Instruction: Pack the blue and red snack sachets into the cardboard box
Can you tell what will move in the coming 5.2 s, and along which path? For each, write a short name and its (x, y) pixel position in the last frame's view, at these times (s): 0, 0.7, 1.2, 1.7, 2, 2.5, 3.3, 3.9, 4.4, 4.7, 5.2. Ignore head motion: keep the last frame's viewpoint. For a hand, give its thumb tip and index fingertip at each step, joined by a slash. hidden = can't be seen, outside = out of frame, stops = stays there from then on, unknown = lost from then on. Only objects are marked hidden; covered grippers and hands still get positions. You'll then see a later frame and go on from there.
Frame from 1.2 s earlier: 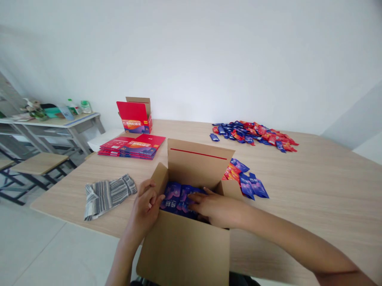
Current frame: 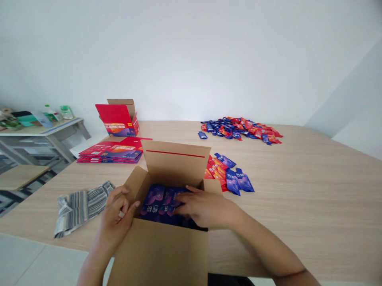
pair of blue snack sachets: (239, 181) (241, 183) (242, 184) (244, 180) (260, 150) (175, 247) (179, 213) (187, 193) (197, 207) (193, 212) (184, 207)

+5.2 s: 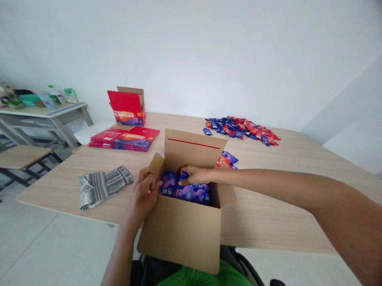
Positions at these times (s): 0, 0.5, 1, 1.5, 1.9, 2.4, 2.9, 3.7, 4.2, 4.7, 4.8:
pair of blue snack sachets: (194, 191) (187, 189) (188, 188) (188, 188) (189, 187) (189, 187) (188, 188) (184, 188) (198, 191) stops
right hand: (179, 184)/(182, 180) (182, 196)/(179, 170) (196, 200)/(201, 193) (196, 203)/(198, 189) (208, 201)/(202, 191) (208, 205)/(197, 190) (195, 201)/(199, 192) (188, 199)/(186, 189) (232, 158)/(228, 162) (234, 156)/(229, 156) (236, 155)/(232, 154)

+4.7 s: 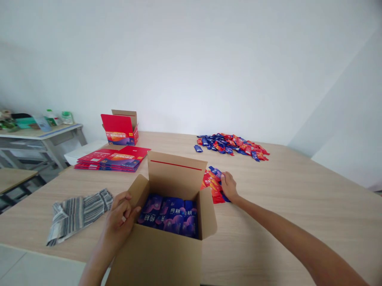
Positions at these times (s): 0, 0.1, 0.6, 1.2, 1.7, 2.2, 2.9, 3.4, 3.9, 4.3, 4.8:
pair of blue snack sachets: (219, 179) (221, 181) (221, 183) (228, 188) (229, 187) (231, 190) (243, 204) (278, 245) (161, 274) (159, 207) (160, 203)
left hand: (134, 204)/(125, 218) (134, 205)/(125, 219) (134, 205)/(124, 222) (135, 205)/(124, 221) (135, 206)/(124, 222) (136, 206)/(125, 221) (138, 207)/(128, 220) (140, 206)/(130, 220) (139, 206)/(136, 213) stops
right hand: (223, 174)/(220, 174) (226, 173)/(223, 172) (221, 177)/(218, 177) (227, 197)/(229, 188) (225, 194)/(232, 187) (225, 190)/(234, 185) (239, 207)/(246, 211) (266, 251)/(258, 255) outside/(159, 270) (157, 208)/(164, 201) (156, 203)/(161, 199)

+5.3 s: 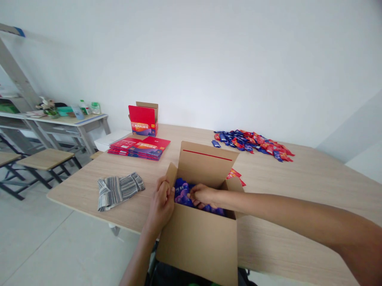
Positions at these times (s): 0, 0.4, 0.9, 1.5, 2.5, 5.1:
pair of blue snack sachets: (183, 193) (187, 193) (182, 194) (181, 193) (184, 193) (219, 189)
right hand: (188, 195)/(190, 197) (200, 202)/(199, 202) (185, 205)/(176, 191) (181, 204)/(177, 195) (188, 204)/(186, 194) (238, 166)/(232, 164)

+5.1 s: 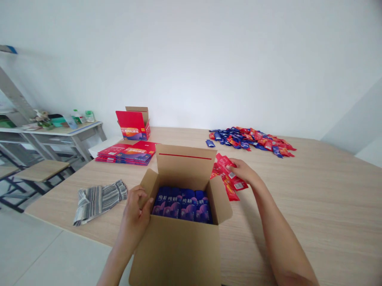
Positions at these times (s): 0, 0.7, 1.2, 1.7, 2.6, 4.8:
pair of red snack sachets: (230, 171) (187, 191) (191, 201) (205, 199) (195, 204) (199, 196)
left hand: (149, 197)/(147, 198) (154, 207)/(161, 212) (184, 206)/(194, 193) unknown
right hand: (228, 167)/(223, 165) (195, 191)/(186, 187) (206, 197)/(195, 203) (206, 183)/(205, 188) (219, 163)/(216, 168) (217, 184)/(223, 169)

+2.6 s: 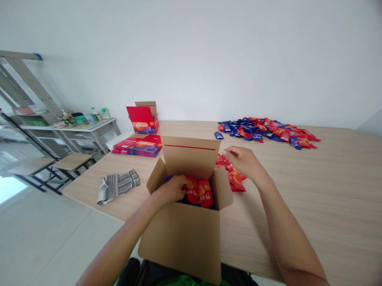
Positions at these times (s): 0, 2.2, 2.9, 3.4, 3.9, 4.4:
pair of red snack sachets: (198, 191) (202, 184) (205, 194) stops
left hand: (183, 192)/(188, 192) (211, 201)/(215, 199) (206, 187)/(201, 191) (212, 223)/(201, 200) (213, 227)/(202, 214) (216, 173)/(207, 159)
right hand: (224, 153)/(221, 158) (224, 175)/(231, 161) (215, 174)/(216, 164) (221, 169)/(219, 165) (216, 168)/(216, 165) (254, 148)/(241, 146)

